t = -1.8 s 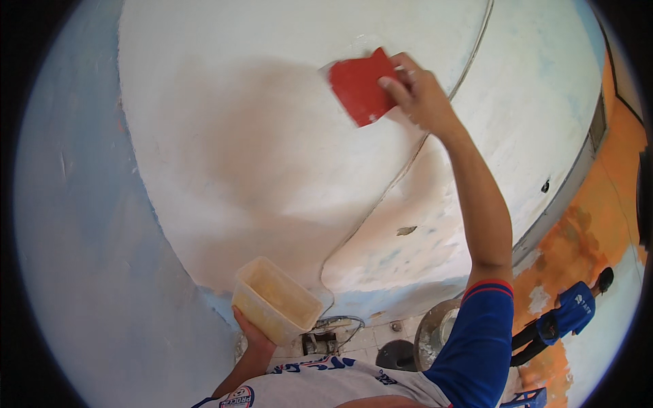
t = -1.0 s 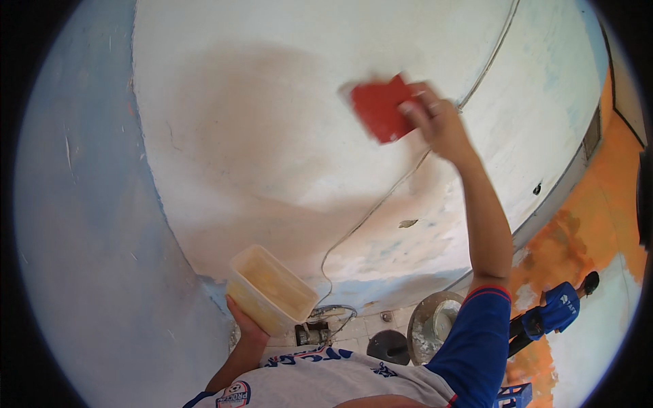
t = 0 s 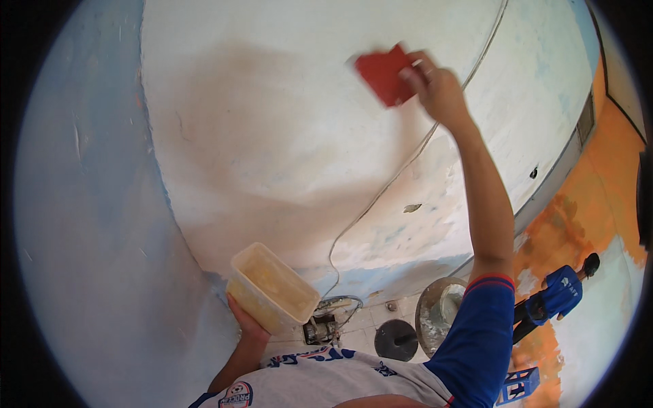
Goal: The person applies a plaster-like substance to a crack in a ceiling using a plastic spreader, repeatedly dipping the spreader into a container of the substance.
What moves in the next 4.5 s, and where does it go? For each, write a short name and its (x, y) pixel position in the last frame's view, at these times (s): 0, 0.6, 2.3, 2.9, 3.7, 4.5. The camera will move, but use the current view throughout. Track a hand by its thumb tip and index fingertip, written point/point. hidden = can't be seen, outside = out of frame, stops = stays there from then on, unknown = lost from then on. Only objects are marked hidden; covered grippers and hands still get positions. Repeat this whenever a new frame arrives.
red plastic spreader: (387, 75) (475, 38) (375, 124) (427, 84) (404, 126) (364, 231)
translucent rectangular plaster tub: (272, 288) hidden (307, 286) (327, 297) (308, 285) (278, 285)
right hand: (410, 69)/(416, 58) (480, 42)/(485, 37) (396, 118)/(394, 101) (437, 84)/(438, 74) (407, 134)/(419, 124) (386, 236)/(397, 221)

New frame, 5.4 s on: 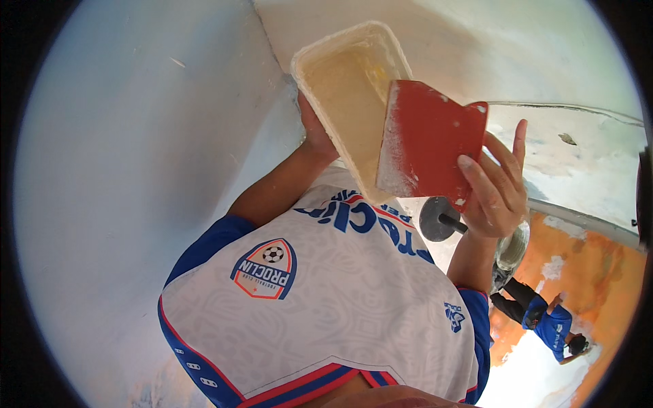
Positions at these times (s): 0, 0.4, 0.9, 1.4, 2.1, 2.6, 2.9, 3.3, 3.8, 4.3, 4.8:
red plastic spreader: (431, 141) (398, 127) (363, 114) (351, 125) (427, 107) (475, 145) (538, 157) (569, 198) hidden hidden hidden
translucent rectangular plaster tub: (355, 110) (358, 123) (352, 122) (356, 122) (359, 118) (381, 115) (403, 120) (401, 119) (404, 106) (399, 111) (393, 116)
left hand: (297, 82)/(352, 63) (278, 92)/(336, 69) (263, 100)/(324, 70) (272, 98)/(330, 71) (290, 101)/(336, 76) (303, 105)/(358, 79) (314, 104)/(370, 77) (300, 125)/(365, 88) (295, 95)/(363, 64) unknown
right hand: (450, 171)/(460, 157) (444, 185)/(416, 144) (389, 149)/(386, 116) (381, 153)/(384, 121) (442, 141)/(456, 121) (485, 181)/(491, 158) (525, 187)/(558, 184) (557, 207)/(586, 219) unknown

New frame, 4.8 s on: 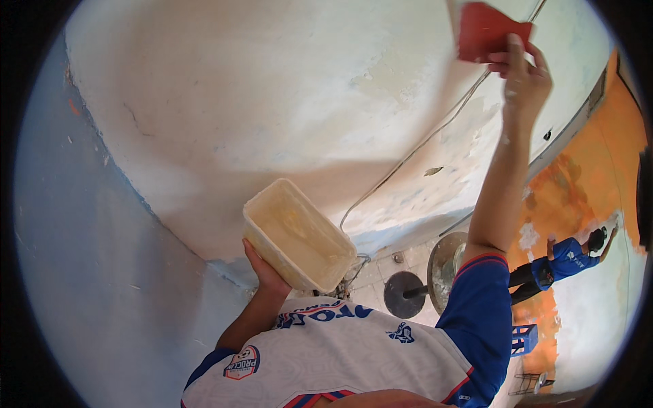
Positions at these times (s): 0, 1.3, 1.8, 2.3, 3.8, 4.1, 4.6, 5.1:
red plastic spreader: (490, 33) (503, 54) (472, 108) (400, 146) (460, 108) (461, 114) (457, 92) (397, 130)
translucent rectangular plaster tub: (299, 236) (298, 247) (293, 255) hidden hidden (341, 251) (344, 253) (337, 249)
left hand: (241, 242)/(268, 220) (249, 257)/(273, 235) (245, 267)/(268, 246) unknown
right hand: (501, 38)/(501, 40) (508, 65)/(503, 66) (474, 91)/(475, 90) (425, 143)/(421, 136) (482, 107)/(478, 98) (479, 112)/(476, 101) (477, 89)/(476, 71) (419, 108)/(416, 103)

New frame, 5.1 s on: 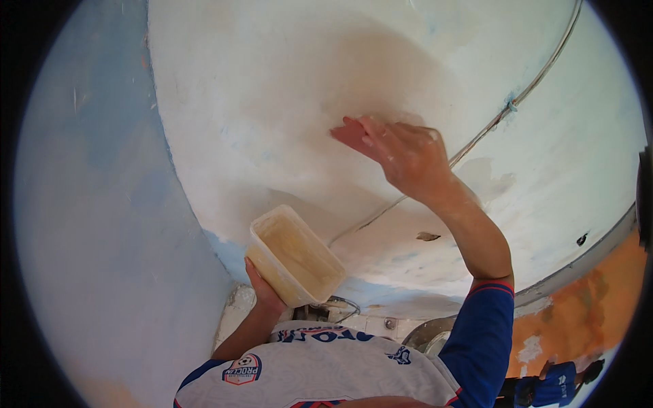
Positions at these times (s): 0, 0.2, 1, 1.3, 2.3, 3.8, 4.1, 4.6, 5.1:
red plastic spreader: (357, 138) (500, 54) (496, 57) (442, 67) (463, 67) (519, 37) (373, 127) (407, 97) (427, 107)
translucent rectangular plaster tub: (295, 260) (292, 256) (264, 248) (264, 248) (262, 257) (274, 257) (272, 257) (276, 258) (280, 260)
right hand: (393, 122)/(386, 112) (507, 61)/(509, 48) (501, 59)/(507, 53) (469, 58)/(475, 42) (502, 52)/(506, 45) (528, 35)/(533, 30) (398, 115)/(399, 91) (437, 91)/(439, 74) (449, 109)/(455, 93)

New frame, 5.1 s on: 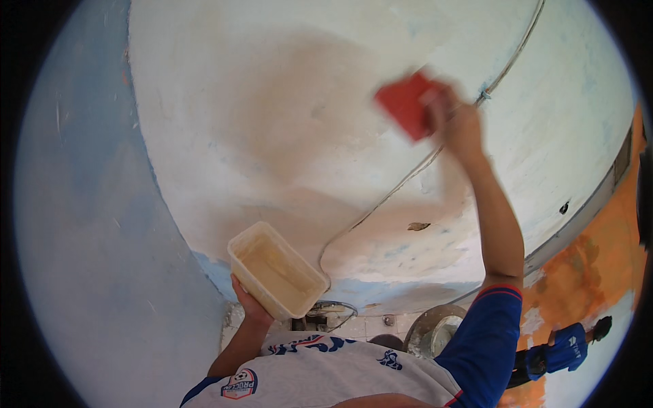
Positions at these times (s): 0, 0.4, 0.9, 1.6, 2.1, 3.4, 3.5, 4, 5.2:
red plastic spreader: (410, 103) (400, 120) (456, 57) (363, 119) (480, 48) (361, 121) (444, 34) (482, 27) (299, 366)
translucent rectangular plaster tub: (278, 270) (277, 271) (280, 269) (274, 266) hidden (277, 277) (284, 283) (286, 340) (272, 337)
right hand: (430, 103)/(434, 89) (425, 110)/(427, 96) (459, 63)/(464, 55) (388, 95)/(391, 80) (485, 57)/(491, 51) (371, 110)/(371, 89) (453, 35)/(462, 29) (485, 22)/(493, 20) (311, 371)/(307, 364)

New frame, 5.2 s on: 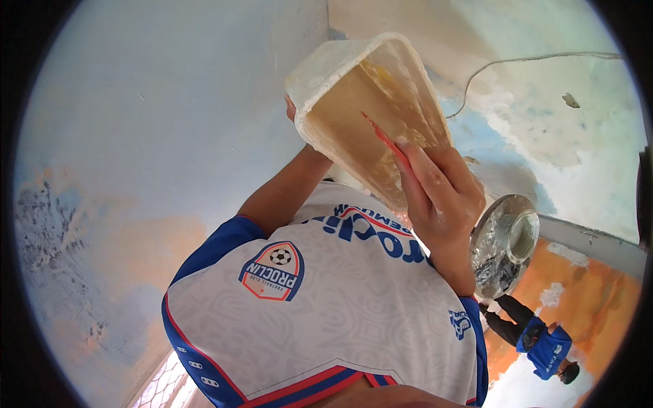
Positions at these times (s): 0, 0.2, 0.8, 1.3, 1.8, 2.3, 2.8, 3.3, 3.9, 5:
red plastic spreader: (391, 146) (383, 125) (367, 107) (474, 122) (555, 86) hidden hidden hidden hidden (569, 1)
translucent rectangular plaster tub: (365, 117) (365, 119) (360, 123) (378, 101) (435, 79) (437, 74) (432, 79) (438, 73) (433, 75) (433, 78)
left hand: (303, 78)/(358, 59) (303, 78)/(357, 59) (280, 99)/(330, 72) (311, 78)/(358, 65) (386, 62)/(415, 56) (392, 68)/(414, 56) (389, 77)/(411, 61) (394, 70)/(415, 54) (389, 74)/(408, 58) (388, 74)/(410, 59)
right hand: (400, 163)/(404, 145) (393, 144)/(396, 123) (376, 129)/(381, 115) (480, 146)/(492, 134) (565, 102)/(569, 96) unknown

